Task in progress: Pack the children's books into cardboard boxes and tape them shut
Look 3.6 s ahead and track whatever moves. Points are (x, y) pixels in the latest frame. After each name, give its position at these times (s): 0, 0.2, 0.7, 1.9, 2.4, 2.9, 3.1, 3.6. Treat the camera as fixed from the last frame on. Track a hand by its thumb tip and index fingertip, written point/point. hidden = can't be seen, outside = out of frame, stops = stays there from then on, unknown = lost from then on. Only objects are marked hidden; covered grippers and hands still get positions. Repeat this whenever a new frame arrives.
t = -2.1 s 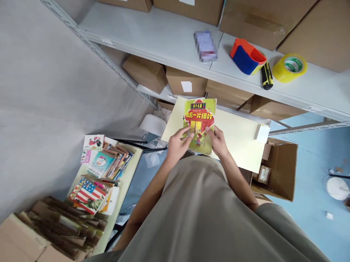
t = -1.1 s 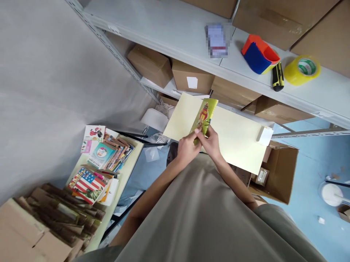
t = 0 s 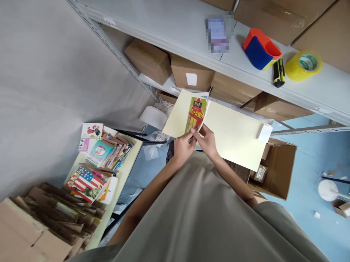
green children's book: (196, 116) (194, 122) (192, 121) (192, 117) (194, 122) (211, 111) (197, 118) (188, 108)
left hand: (200, 136)/(199, 133) (191, 131)/(191, 128) (178, 130)/(176, 126) (173, 121)/(172, 124) (179, 115)/(180, 115) (210, 124)/(215, 115) (187, 117)/(186, 113) (177, 115)/(178, 112)
right hand: (191, 129)/(192, 126) (200, 125)/(198, 127) (205, 128)/(202, 125) (211, 120)/(209, 124) (211, 119)/(208, 122) (206, 124)/(205, 125) (206, 122)/(207, 124) (196, 114)/(197, 115)

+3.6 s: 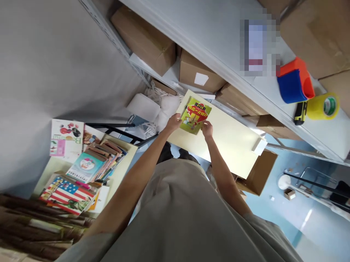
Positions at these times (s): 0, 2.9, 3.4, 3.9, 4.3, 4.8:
white foam wrapping sheet: hidden (173, 110) (171, 112) (153, 106) (135, 96) (107, 73)
left hand: (181, 121)/(183, 117) (169, 119)/(165, 118) (165, 117)/(166, 118) (145, 110)/(147, 108) (118, 93)/(123, 98) (55, 68)/(80, 74)

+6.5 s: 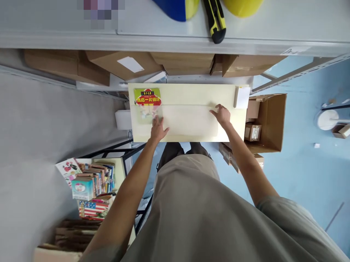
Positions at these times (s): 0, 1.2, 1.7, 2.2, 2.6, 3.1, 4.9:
green children's book: (148, 106) (148, 106) (149, 107) (152, 99) (184, 88) (184, 118) (180, 124)
white foam wrapping sheet: (185, 121) (179, 122) (178, 120) (181, 115) (185, 118) stops
left hand: (170, 128)/(163, 118) (146, 118)/(147, 114) (143, 104)/(140, 101) (140, 97)/(138, 96) (165, 98)/(164, 93) (179, 108)/(174, 108) (175, 120)/(173, 115)
right hand: (210, 110)/(215, 109) (158, 122)/(158, 122) (154, 124)/(155, 118) (174, 128)/(174, 127) (191, 122)/(195, 112) (199, 126)/(195, 124) (180, 123)/(179, 124)

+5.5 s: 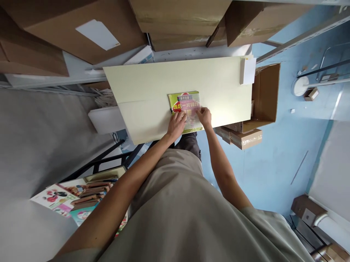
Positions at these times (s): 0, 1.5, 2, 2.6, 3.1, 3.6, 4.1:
green children's book: (185, 111) (158, 116) (161, 107) (208, 97) stops
white foam wrapping sheet: (190, 111) (156, 116) (157, 109) (204, 99) stops
black and yellow utility knife: outside outside outside outside outside outside (223, 94)
left hand: (184, 122)/(189, 115) (147, 125)/(143, 120) (149, 112)/(146, 110) (197, 105)/(193, 101) (214, 60)/(210, 55) outside (220, 96)/(215, 95)
right hand: (196, 108)/(199, 111) (165, 114)/(173, 116) (163, 105)/(175, 105) (215, 94)/(220, 96) (256, 44)/(246, 44) outside (224, 96)/(217, 91)

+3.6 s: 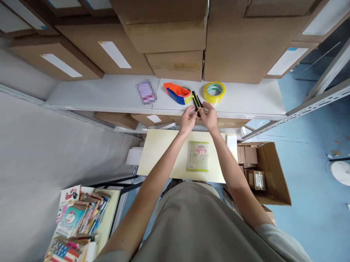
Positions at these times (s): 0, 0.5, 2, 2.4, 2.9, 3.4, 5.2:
black and yellow utility knife: (197, 104) (196, 152) (186, 152) (186, 160) (187, 179) (200, 161) (198, 103)
left hand: (197, 110)/(195, 105) (196, 153)/(197, 153) (184, 157)/(189, 147) (186, 158)/(189, 147) (186, 157)/(189, 147) (184, 158)/(190, 153) (195, 161)/(192, 158)
right hand: (197, 105)/(199, 103) (196, 154)/(198, 151) (187, 155)/(191, 148) (186, 165)/(191, 155) (187, 186)/(191, 176) (196, 166)/(206, 157) (195, 155)/(197, 157)

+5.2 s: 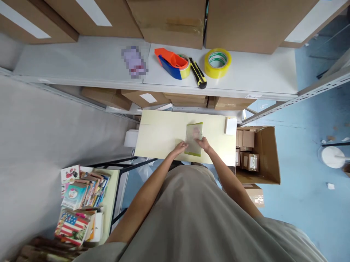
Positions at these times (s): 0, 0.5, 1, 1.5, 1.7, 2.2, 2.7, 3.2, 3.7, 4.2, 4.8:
green children's book: (194, 139) (176, 129) (147, 117) (120, 127) (122, 130) (130, 130) (143, 129) (151, 126) stops
white foam wrapping sheet: (193, 140) (174, 129) (148, 119) (124, 128) (125, 131) (131, 130) (144, 130) (153, 126) stops
left hand: (192, 143)/(189, 140) (160, 133)/(163, 135) (147, 133)/(151, 128) (119, 131)/(123, 123) (111, 137)/(124, 131) (122, 136)/(129, 132) (140, 132)/(140, 131) (145, 132)/(146, 129) (125, 139)/(126, 138) (49, 227)/(57, 218) outside
right hand: (192, 137)/(193, 140) (179, 133)/(180, 133) (125, 135)/(141, 121) (122, 124)/(133, 131) (125, 124)/(133, 129) (136, 125)/(150, 122) (143, 124)/(153, 130) (159, 124)/(161, 127) (146, 128)/(150, 127) (59, 200)/(72, 191) outside

